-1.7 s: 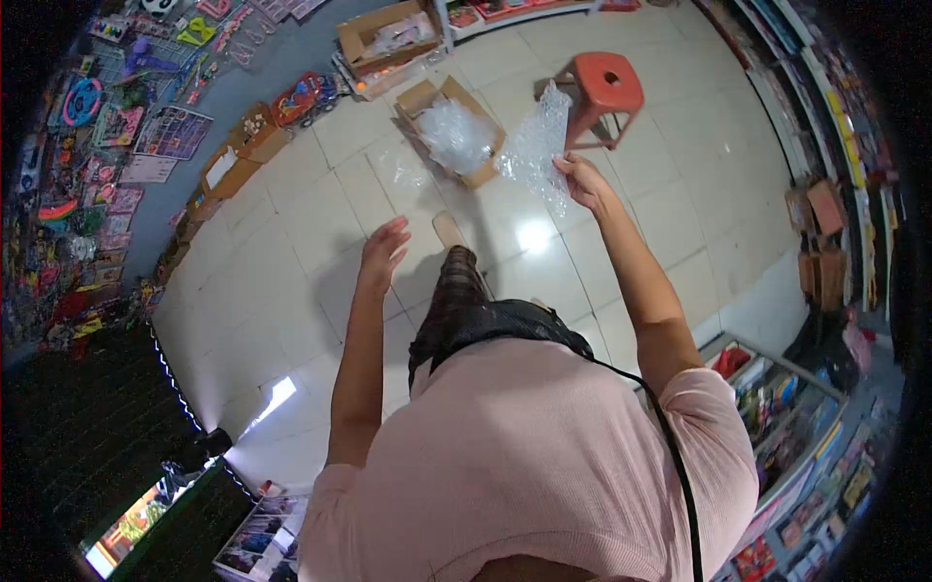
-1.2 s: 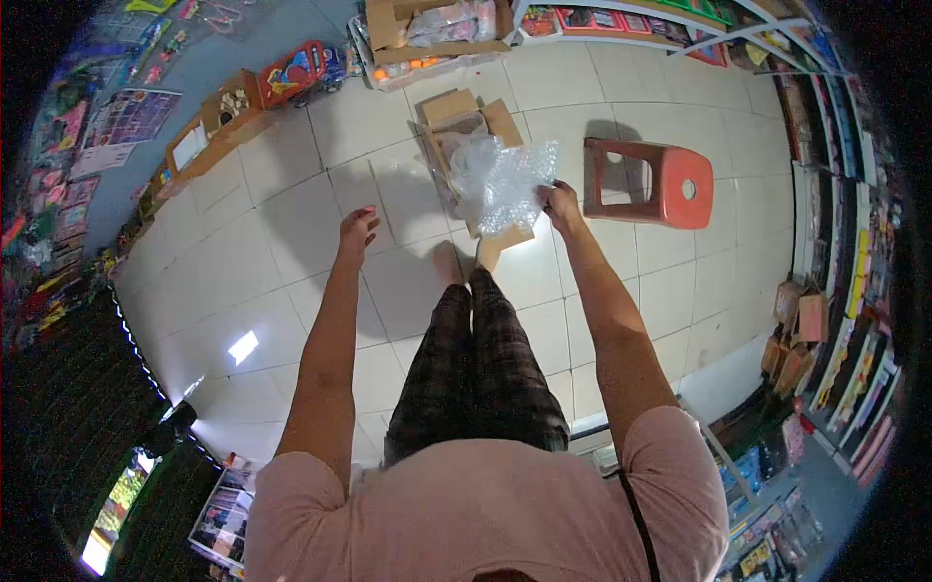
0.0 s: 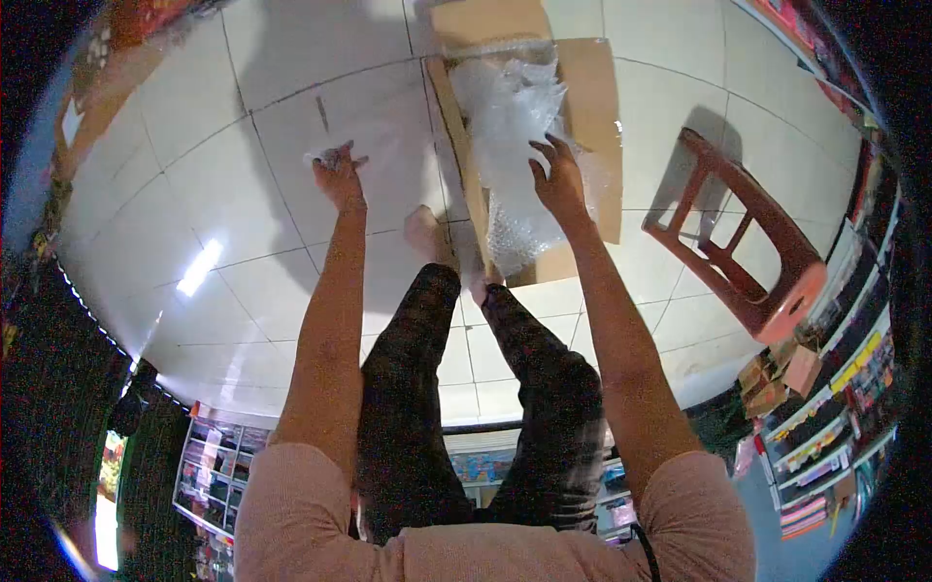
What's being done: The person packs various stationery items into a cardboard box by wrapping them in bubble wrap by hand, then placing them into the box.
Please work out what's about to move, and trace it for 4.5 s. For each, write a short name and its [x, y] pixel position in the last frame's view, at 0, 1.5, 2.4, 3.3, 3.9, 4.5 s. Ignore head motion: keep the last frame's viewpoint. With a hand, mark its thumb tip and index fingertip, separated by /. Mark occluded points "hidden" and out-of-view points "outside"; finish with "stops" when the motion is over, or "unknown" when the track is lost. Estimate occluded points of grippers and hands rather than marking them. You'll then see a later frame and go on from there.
clear plastic bag: [364, 143] [696, 315] hidden hidden hidden hidden
red plastic stool: [743, 244] [743, 244] [743, 244] [743, 242] [770, 222] [807, 167]
left hand: [341, 151]/[333, 146] [305, 530]/[265, 504] unknown
right hand: [533, 164]/[535, 140] [694, 421]/[755, 385] unknown

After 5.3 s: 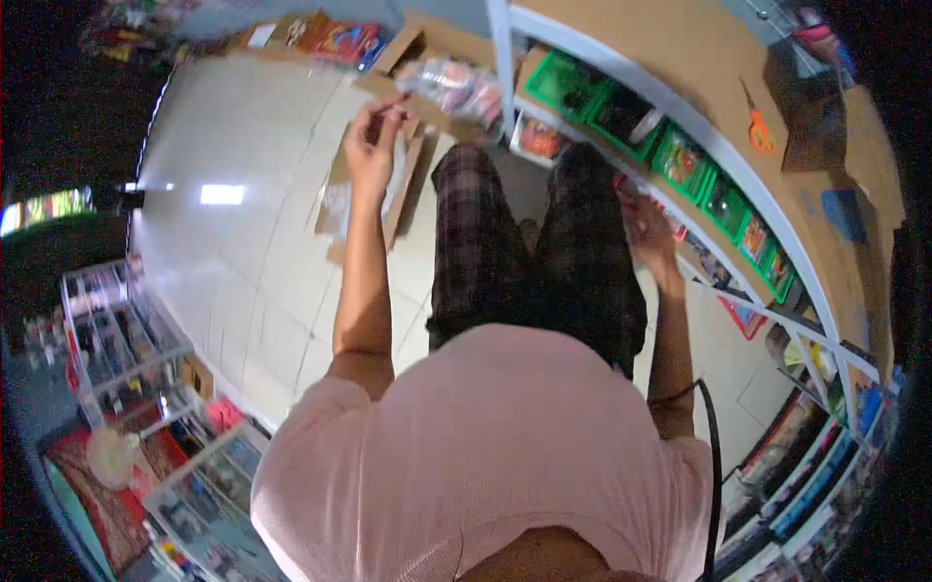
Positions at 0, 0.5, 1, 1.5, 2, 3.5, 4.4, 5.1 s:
clear bubble wrap sheet: [341, 212] [341, 212] [341, 212] [343, 200] [270, 103] hidden [729, 10] [729, 5]
left hand: [397, 111]/[402, 100] [303, 187]/[304, 183] [373, 184]/[366, 182] [357, 196]/[358, 196] [289, 166]/[274, 142] outside outside outside
right hand: [626, 216]/[628, 189] [549, 113]/[532, 70] [535, 123]/[520, 96] [550, 113]/[540, 91] [534, 139]/[521, 88] unknown

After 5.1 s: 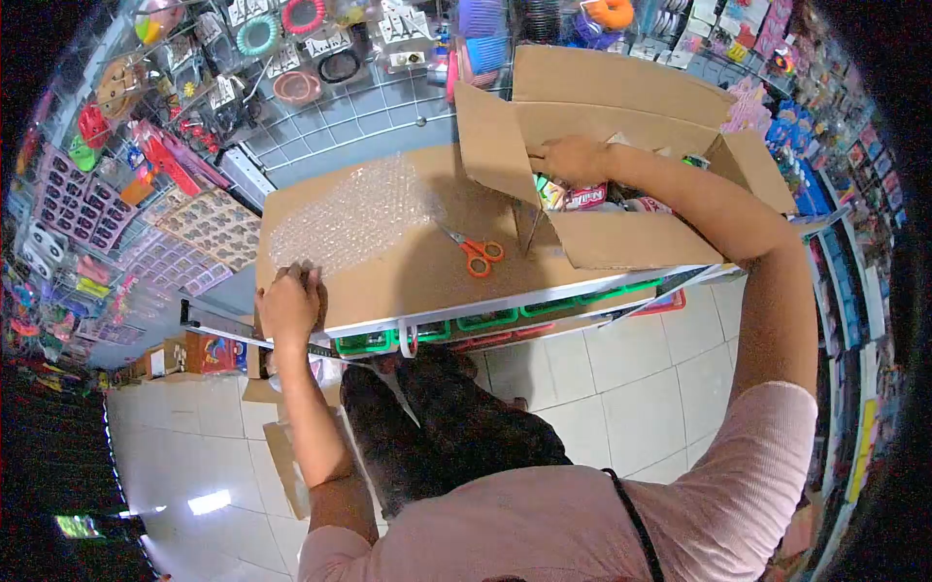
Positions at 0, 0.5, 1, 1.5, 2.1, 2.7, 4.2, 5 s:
clear bubble wrap sheet: [349, 215] [340, 224] [334, 259] [329, 262] [327, 268] [317, 256] [319, 286] [322, 282]
mint green pens: hidden hidden [521, 67] [332, 283] [342, 278] [331, 259] [327, 285] [329, 305]
left hand: [313, 272]/[300, 271] [314, 277]/[306, 281] [333, 333]/[320, 298] [331, 337]/[335, 322] [327, 328]/[305, 301] [325, 331]/[319, 320] [318, 341]/[311, 322] [301, 310]/[298, 303]
right hand: [558, 178]/[528, 166] [591, 124]/[568, 119] [591, 132]/[580, 99] [349, 282]/[354, 272] [354, 255]/[353, 237] [337, 278]/[352, 263] [346, 294]/[332, 276] [345, 302]/[346, 288]

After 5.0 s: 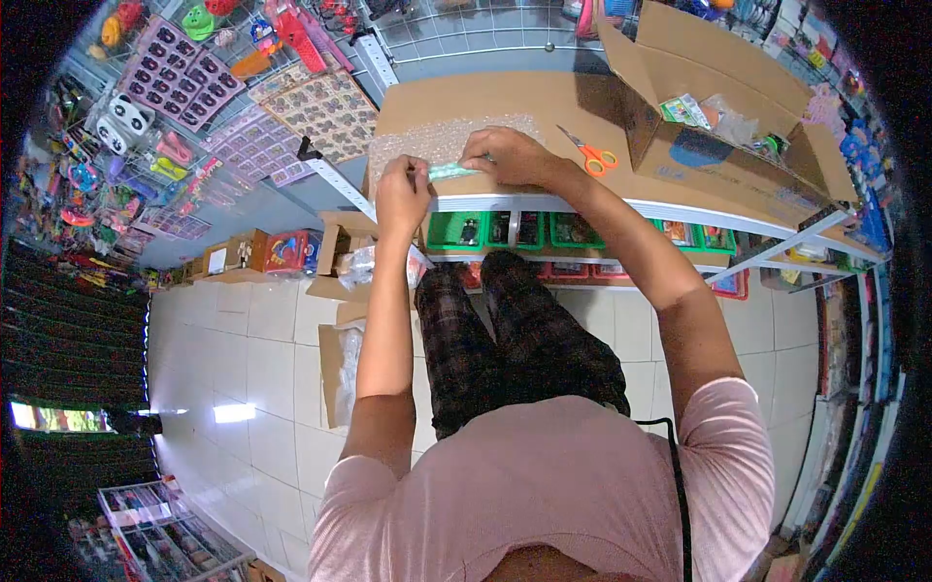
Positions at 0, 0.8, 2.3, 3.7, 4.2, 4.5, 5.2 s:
clear bubble wrap sheet: [451, 148] [452, 148] [470, 124] [471, 128] [474, 125] [469, 118] [461, 117]
mint green pens: [453, 172] [472, 167] [463, 155] [467, 165] [460, 168] [476, 161] [473, 160]
left hand: [424, 169]/[422, 164] [445, 180]/[446, 171] [435, 172]/[429, 161] [465, 190]/[461, 166] [464, 194]/[460, 167] [465, 161]/[457, 159] [470, 156]/[465, 155]
right hand: [469, 171]/[471, 161] [481, 149]/[476, 136] [481, 158]/[466, 143] [494, 184]/[496, 172] [485, 172]/[488, 165] [488, 145]/[492, 144] [497, 162]/[492, 142]

